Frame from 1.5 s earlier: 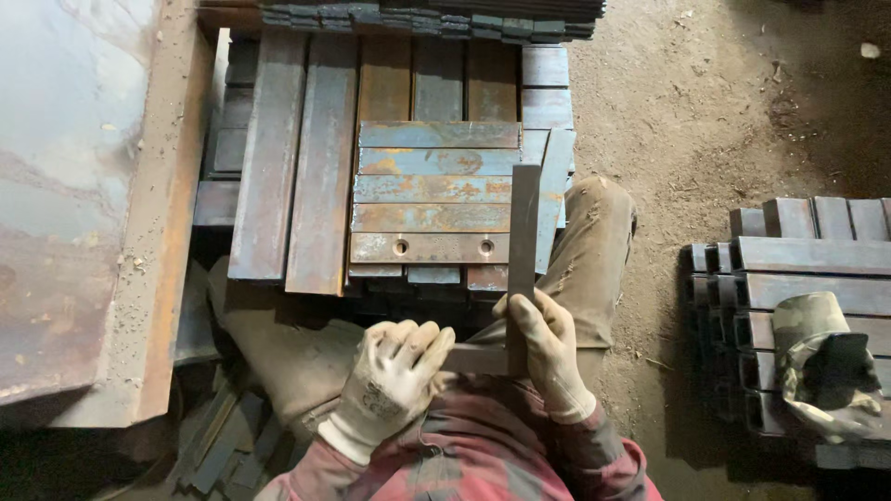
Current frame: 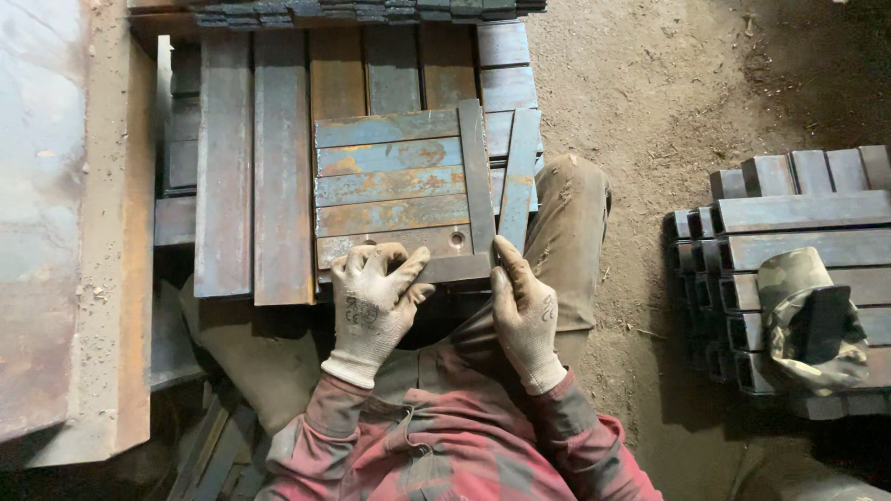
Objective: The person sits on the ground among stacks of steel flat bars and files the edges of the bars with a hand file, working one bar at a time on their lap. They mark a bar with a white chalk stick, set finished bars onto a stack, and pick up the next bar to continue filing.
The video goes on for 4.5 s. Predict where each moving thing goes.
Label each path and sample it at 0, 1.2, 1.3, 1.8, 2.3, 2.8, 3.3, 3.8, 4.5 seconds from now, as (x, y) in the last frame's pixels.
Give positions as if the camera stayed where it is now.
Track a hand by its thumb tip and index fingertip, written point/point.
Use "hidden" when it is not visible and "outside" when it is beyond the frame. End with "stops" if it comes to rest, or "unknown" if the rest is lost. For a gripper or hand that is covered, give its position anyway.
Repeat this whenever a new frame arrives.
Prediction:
L-shaped steel try square: (477, 192) (470, 190) (471, 189) (473, 181) (473, 180) (469, 179) (466, 179) (462, 177) (458, 176)
blue-grey steel flat bar: (518, 181) (523, 191) (527, 196) (517, 201) (515, 210) (512, 221) (507, 221) (501, 220) (499, 218)
left hand: (431, 288)/(426, 252) (418, 290)/(444, 245) (418, 292)/(444, 245) (421, 284)/(446, 241) (421, 280)/(449, 237) (416, 279)/(444, 237) (413, 279)/(440, 238) (410, 280)/(437, 236) (406, 281)/(432, 239)
right hand: (499, 271)/(501, 239) (520, 209)/(526, 182) (533, 224)/(539, 187) (532, 234)/(532, 197) (529, 243)/(530, 206) (521, 255)/(527, 218) (516, 256)/(522, 218) (512, 255)/(516, 216) (507, 253)/(515, 216)

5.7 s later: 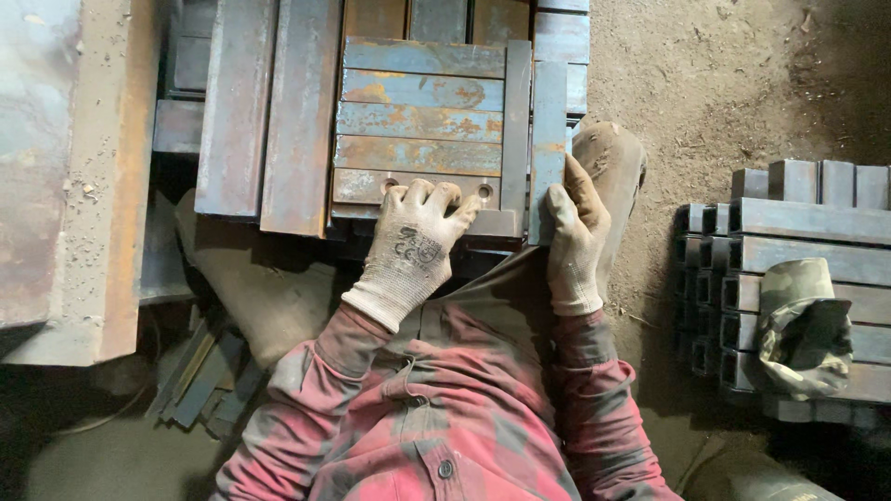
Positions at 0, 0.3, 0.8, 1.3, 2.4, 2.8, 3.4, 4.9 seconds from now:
blue-grey steel flat bar: (548, 152) (551, 148) (547, 142) (545, 137) stops

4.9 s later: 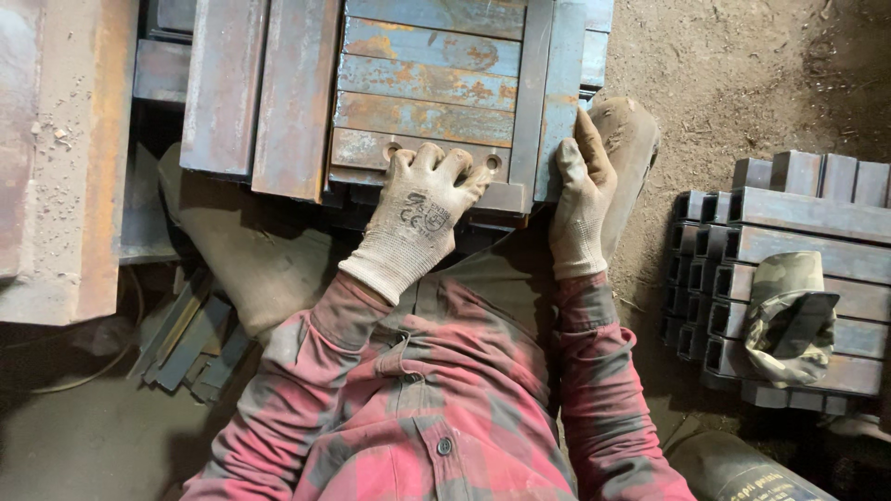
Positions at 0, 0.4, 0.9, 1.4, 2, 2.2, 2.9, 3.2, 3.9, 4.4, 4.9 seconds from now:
L-shaped steel try square: (529, 103) (530, 105) (529, 103) (530, 103) (534, 100) (536, 102) (491, 92) (492, 94) (485, 91) stops
blue-grey steel flat bar: (560, 102) (562, 102) (561, 102) (561, 101) (579, 101) (580, 101) (553, 91) stops
left hand: (441, 210)/(491, 163) (441, 211)/(490, 163) (444, 209)/(491, 161) (445, 208)/(493, 158) (445, 207)/(495, 162) (449, 207)/(495, 168) (398, 199)/(445, 162) (394, 202)/(441, 163) stops
right hand: (568, 142)/(580, 112) (570, 144)/(580, 112) (568, 143)/(579, 110) (567, 141)/(577, 108) (579, 139)/(587, 110) (576, 129)/(585, 97) (643, 227)/(648, 205) (642, 227)/(641, 207) (616, 214)/(614, 197) (595, 223)/(602, 193) (597, 219)/(600, 194)

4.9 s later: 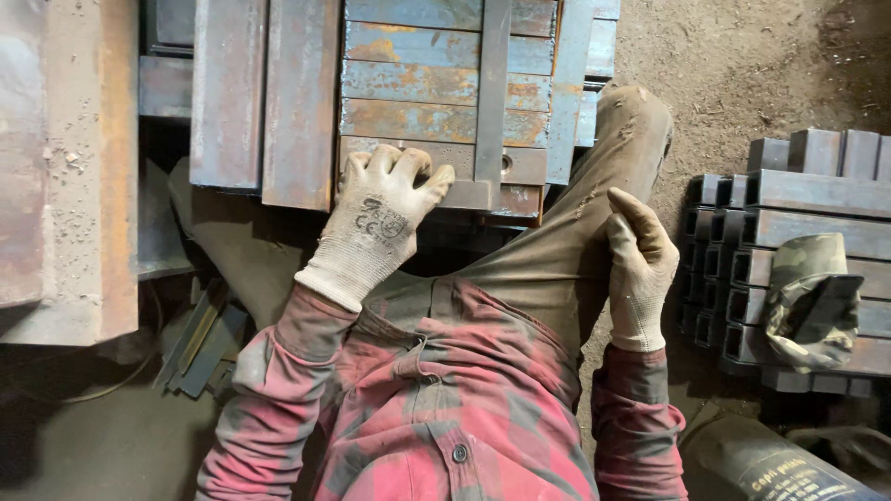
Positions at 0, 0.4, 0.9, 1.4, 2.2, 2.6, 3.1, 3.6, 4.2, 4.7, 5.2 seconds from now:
L-shaped steel try square: (491, 96) (490, 96) (490, 96) (490, 96) (489, 98) (481, 92) (477, 94) (478, 100) (480, 115) (367, 136) (375, 118)
thin white chalk stick: hidden (619, 211) (615, 207) (610, 202) outside (492, 14) (487, 46) (483, 79) (520, 264) (439, 202) (451, 185)
left hand: (405, 211)/(447, 169) (404, 211)/(446, 170) (409, 205)/(447, 166) (420, 213)/(446, 172) (485, 84)/(484, 39) (472, 89)/(476, 35) (472, 85)/(471, 33) (473, 91)/(473, 41) (446, 220)/(449, 191) (388, 237)/(387, 218) (406, 222)/(407, 233)
right hand: (614, 219)/(615, 192) (615, 218)/(623, 193) (611, 214)/(615, 198) (613, 215)/(613, 191) outside (502, 6)/(498, 10) (517, 52)/(510, 49) (492, 80)/(487, 74) (530, 301)/(528, 267) (441, 266)/(436, 213) (453, 242)/(449, 197)

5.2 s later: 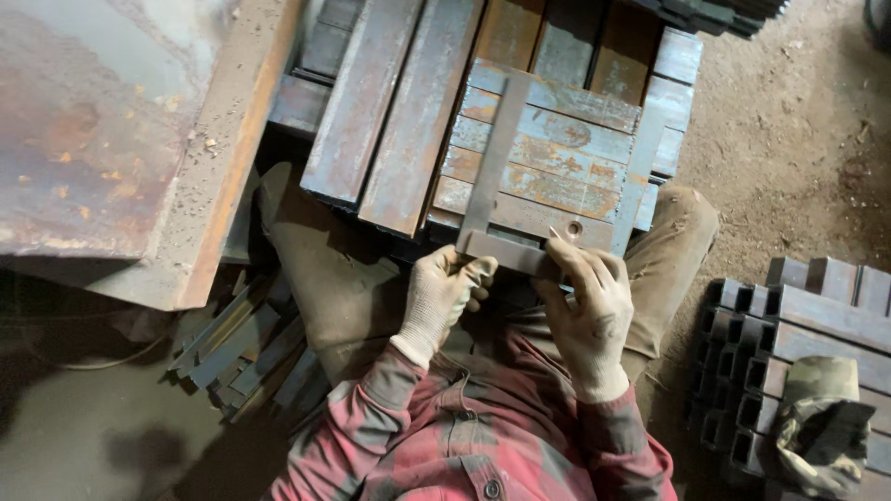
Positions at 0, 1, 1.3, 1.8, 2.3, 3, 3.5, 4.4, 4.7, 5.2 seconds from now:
L-shaped steel try square: (493, 164) (500, 148) (505, 147) (508, 145) (510, 148) (500, 129) (504, 130) (499, 134) (497, 132) (490, 127)
thin white chalk stick: (554, 234) (581, 216) (591, 219) (591, 220) (590, 221) (587, 202) (593, 204) (654, 203) (588, 98) (533, 47)
left hand: (491, 258)/(486, 268) (494, 248)/(490, 251) (489, 245)/(483, 243) (497, 262)/(488, 275) (504, 158)/(499, 116) (493, 120)/(507, 90) (496, 126)/(507, 89) (495, 127)/(505, 87) (494, 125)/(502, 85) (497, 123)/(501, 81)
right hand: (540, 284)/(555, 244) (548, 268)/(578, 227) (553, 266)/(590, 228) (554, 265)/(589, 230) (554, 267)/(589, 231) (548, 247)/(583, 206) (561, 248)/(595, 215) (662, 220)/(678, 207) (597, 115)/(606, 101) (541, 57)/(541, 42)

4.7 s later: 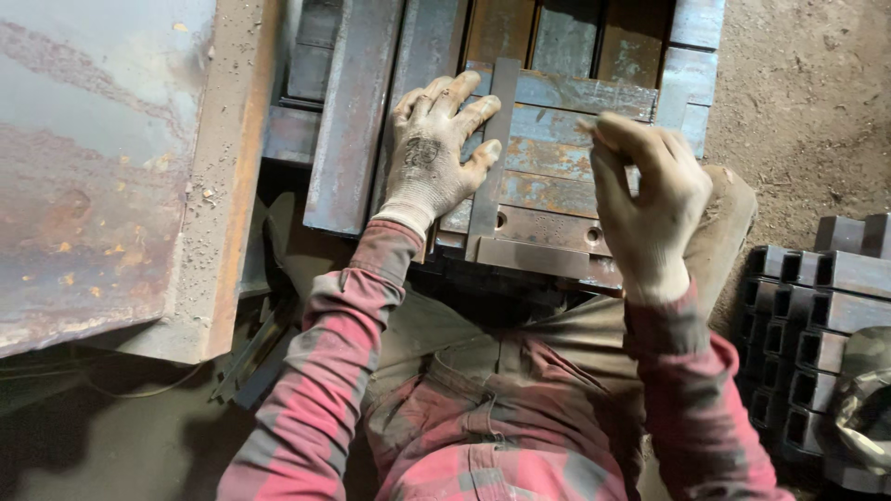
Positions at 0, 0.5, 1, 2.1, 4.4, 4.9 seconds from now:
L-shaped steel try square: (493, 160) (480, 156) (476, 157) (472, 159) (489, 202) (489, 202)
thin white chalk stick: (586, 127) (522, 65) (500, 137) (511, 65) hidden hidden
left hand: (490, 149)/(493, 106) (492, 149)/(491, 103) (476, 137)/(485, 104) (476, 141)/(484, 103) unknown
right hand: (598, 143)/(607, 130) (532, 74)/(530, 59) (509, 127)/(504, 127) (523, 69)/(515, 62) unknown

